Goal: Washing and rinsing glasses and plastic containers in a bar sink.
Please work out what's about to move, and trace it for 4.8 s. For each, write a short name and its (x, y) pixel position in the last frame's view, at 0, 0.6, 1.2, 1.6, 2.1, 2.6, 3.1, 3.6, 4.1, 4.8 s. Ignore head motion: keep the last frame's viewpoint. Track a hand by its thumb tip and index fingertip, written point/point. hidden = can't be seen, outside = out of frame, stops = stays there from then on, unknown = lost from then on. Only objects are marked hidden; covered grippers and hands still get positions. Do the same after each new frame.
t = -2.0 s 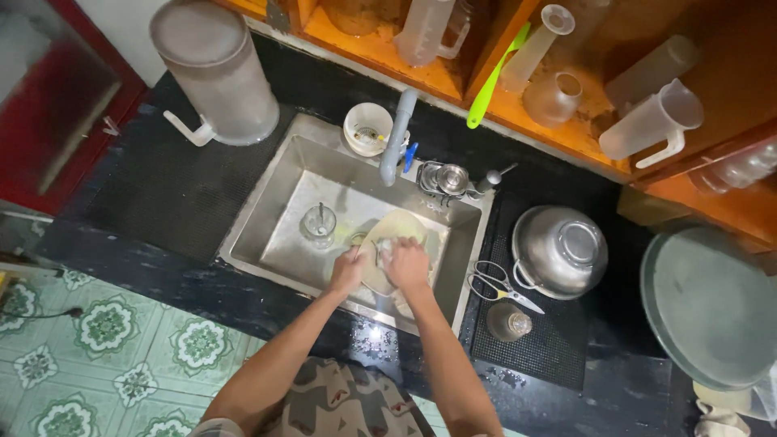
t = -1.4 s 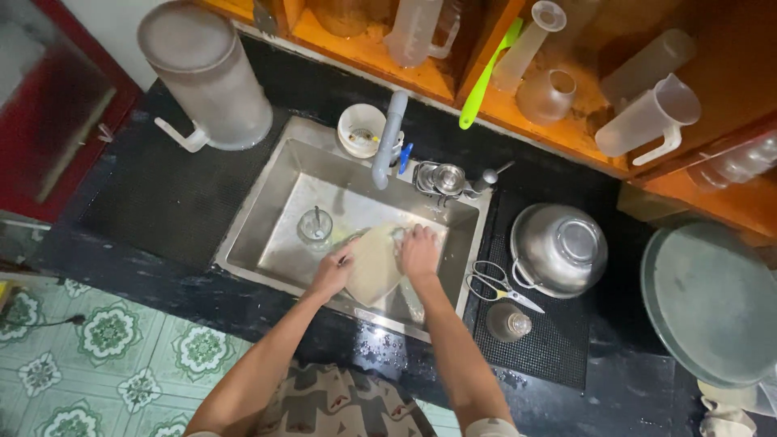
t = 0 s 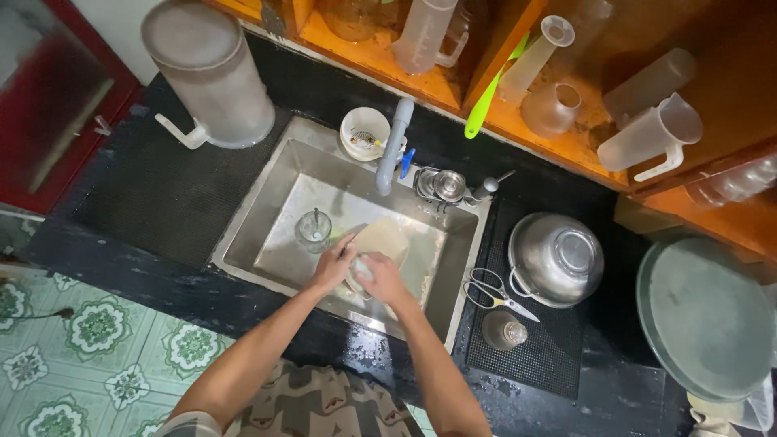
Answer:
beige plastic dish: (378, 251) (391, 245) (368, 243) (382, 248) (368, 248) (362, 253) (358, 247) (358, 211) (371, 197) (340, 194)
yellow-brown scouring sponge: (362, 267) (374, 250) (368, 271) (424, 259) (420, 265) (412, 257) (393, 240) (402, 179) (394, 191) (381, 211)
left hand: (353, 246)/(354, 233) (366, 248)/(367, 236) (354, 238)/(353, 235) (350, 241)/(353, 243) (359, 248)/(356, 234) (353, 251)/(349, 237) (358, 247)/(355, 234) (358, 207)/(355, 198) (368, 203)/(366, 196) (335, 201)/(333, 192)
right hand: (356, 275)/(360, 262) (368, 254)/(373, 238) (365, 274)/(368, 257) (417, 254)/(419, 242) (417, 261)/(428, 258) (412, 254)/(420, 250) (390, 239)/(400, 232) (396, 171)/(401, 171) (398, 189)/(397, 183) (387, 200)/(379, 186)

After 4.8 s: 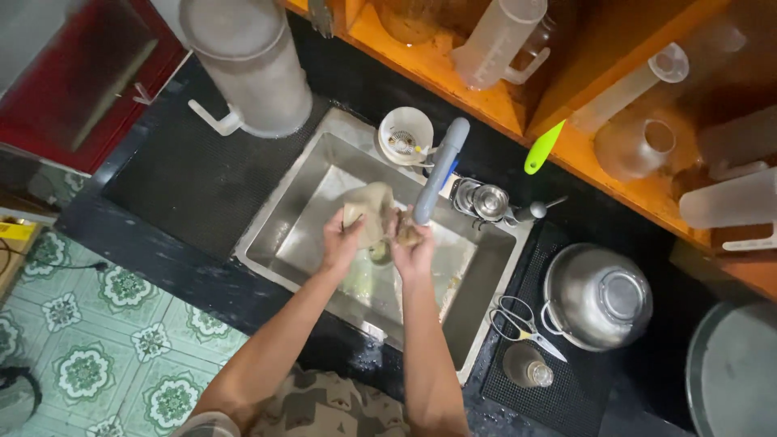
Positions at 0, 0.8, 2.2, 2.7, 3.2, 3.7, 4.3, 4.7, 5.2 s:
beige plastic dish: (369, 211) (376, 233) (370, 242) (378, 249) (374, 254) (375, 252) (397, 241) (411, 240) (430, 254)
yellow-brown scouring sponge: (409, 234) (398, 244) (391, 239) (392, 224) (387, 224) (401, 250) (489, 208) (481, 205) (481, 205)
left hand: (364, 218)/(363, 208) (375, 235)/(373, 230) (369, 238)/(367, 229) (374, 243)/(375, 237) (374, 249)/(374, 243) (374, 248)/(372, 239) (407, 240)/(400, 239) (409, 215)/(404, 216) (403, 218)/(428, 235)
right hand: (418, 224)/(411, 207) (411, 209)/(395, 219) (383, 232)/(387, 200) (378, 212)/(388, 185) (402, 191)/(380, 196) (413, 221)/(400, 217) (467, 196)/(488, 190) (445, 239)/(454, 236) (465, 256)/(462, 258)

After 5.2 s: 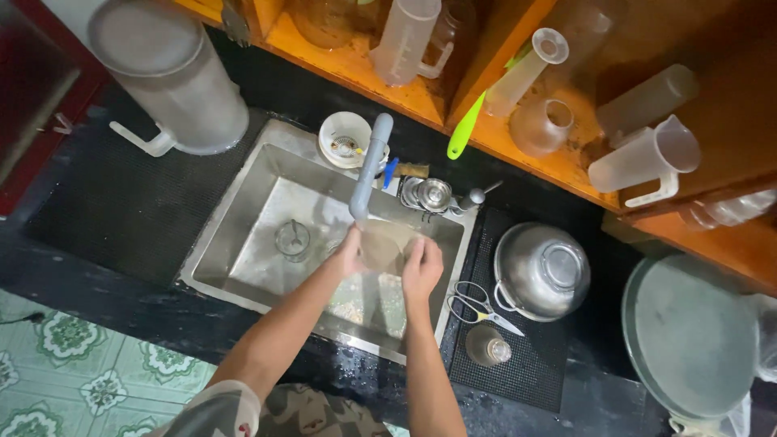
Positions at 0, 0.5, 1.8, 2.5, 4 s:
beige plastic dish: (387, 246) (356, 231) (383, 233) (364, 236) (418, 281)
left hand: (357, 216)/(383, 230) (343, 208)/(331, 188) (348, 225)/(345, 223) (342, 221)/(331, 199) (373, 227)/(369, 236)
right hand: (419, 241)/(416, 244) (379, 235)/(359, 229) (414, 241)/(414, 232) (387, 262)/(382, 261) (420, 313)/(427, 306)

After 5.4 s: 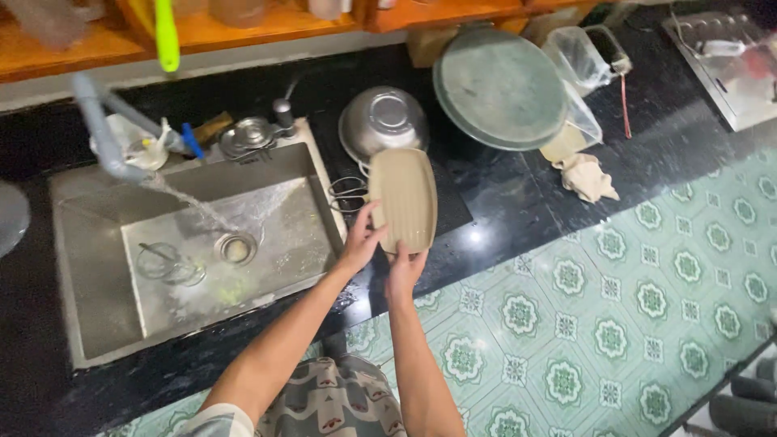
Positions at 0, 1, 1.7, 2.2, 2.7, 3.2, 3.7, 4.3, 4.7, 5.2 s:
beige plastic dish: (403, 199) (412, 216) stops
clear footed drinking glass: (168, 265) (168, 265) (163, 237) (214, 200) (232, 202) (220, 232) (231, 237) (210, 219) (222, 200) (176, 223)
long metal spoon: (158, 252) (158, 252) hidden hidden hidden (222, 221) (217, 223) (189, 199) (209, 192) (170, 212)
left hand: (383, 224)/(374, 201) (227, 246)/(225, 244) (171, 230)/(163, 220) (216, 193)/(214, 187) (184, 195)/(184, 194) (232, 236)/(236, 233) (251, 252)/(249, 251) (217, 205)/(219, 201) (212, 167)/(226, 187) (164, 218)/(182, 236)
right hand: (401, 241)/(413, 230) (238, 251)/(233, 255) (165, 263)/(160, 219) (219, 219)/(224, 188) (232, 222)/(251, 180) (223, 201)/(215, 203) (210, 191)/(203, 195) (177, 202)/(182, 194) (213, 208)/(214, 200) (174, 197)/(175, 202)

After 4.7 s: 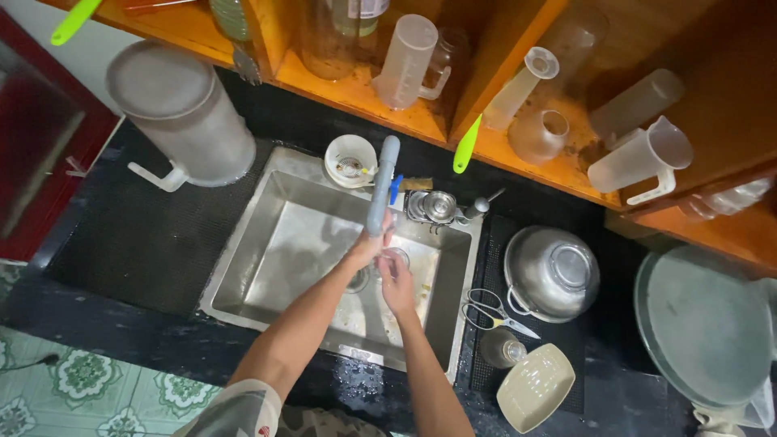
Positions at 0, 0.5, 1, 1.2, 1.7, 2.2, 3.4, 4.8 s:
clear footed drinking glass: (393, 261) (345, 251) (353, 269) (370, 265) (345, 251) (284, 259) (385, 273) (408, 317)
long metal spoon: (386, 246) (350, 244) (356, 260) (361, 256) (375, 247) (281, 254) (158, 266) (158, 266)
left hand: (393, 221)/(389, 239) (338, 240)/(339, 261) (348, 253)/(352, 249) (375, 240)/(382, 242) (347, 234)/(348, 233) (302, 271)/(284, 258) (370, 291)/(367, 288) (386, 310)/(391, 299)
right hand: (382, 261)/(383, 253) (357, 231)/(354, 234) (364, 256)/(356, 260) (387, 263)/(377, 258) (397, 255)/(400, 256) (310, 235)/(309, 239) (379, 289)/(407, 255) (447, 317)/(448, 313)

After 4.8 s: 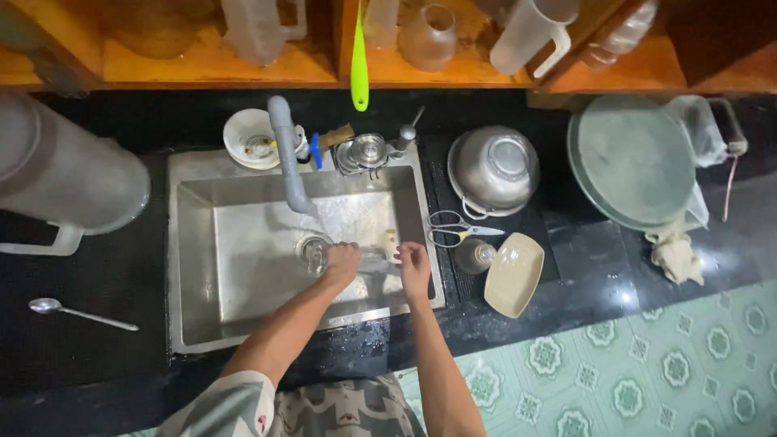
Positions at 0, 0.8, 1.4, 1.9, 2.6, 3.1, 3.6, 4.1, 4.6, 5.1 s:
clear footed drinking glass: (370, 260) (330, 222) (322, 234) (336, 230) (376, 281) (350, 260) (322, 229) (316, 228) (346, 241) (361, 240)
left hand: (349, 260)/(350, 249) (325, 241)/(305, 213) (324, 252)/(305, 227) (343, 261)/(330, 218) (341, 290)/(340, 276) (343, 261)/(340, 248) (337, 239)/(308, 206) (323, 243)/(291, 204) (346, 234)/(343, 210) (354, 209)/(354, 200)
right hand: (403, 247)/(404, 242) (357, 256)/(358, 254) (339, 261)/(345, 249) (319, 243)/(340, 218) (393, 262)/(379, 264) (336, 266)/(356, 255) (313, 262)/(334, 225) (305, 267)/(321, 235) (327, 261)/(342, 247) (337, 256)/(345, 253)

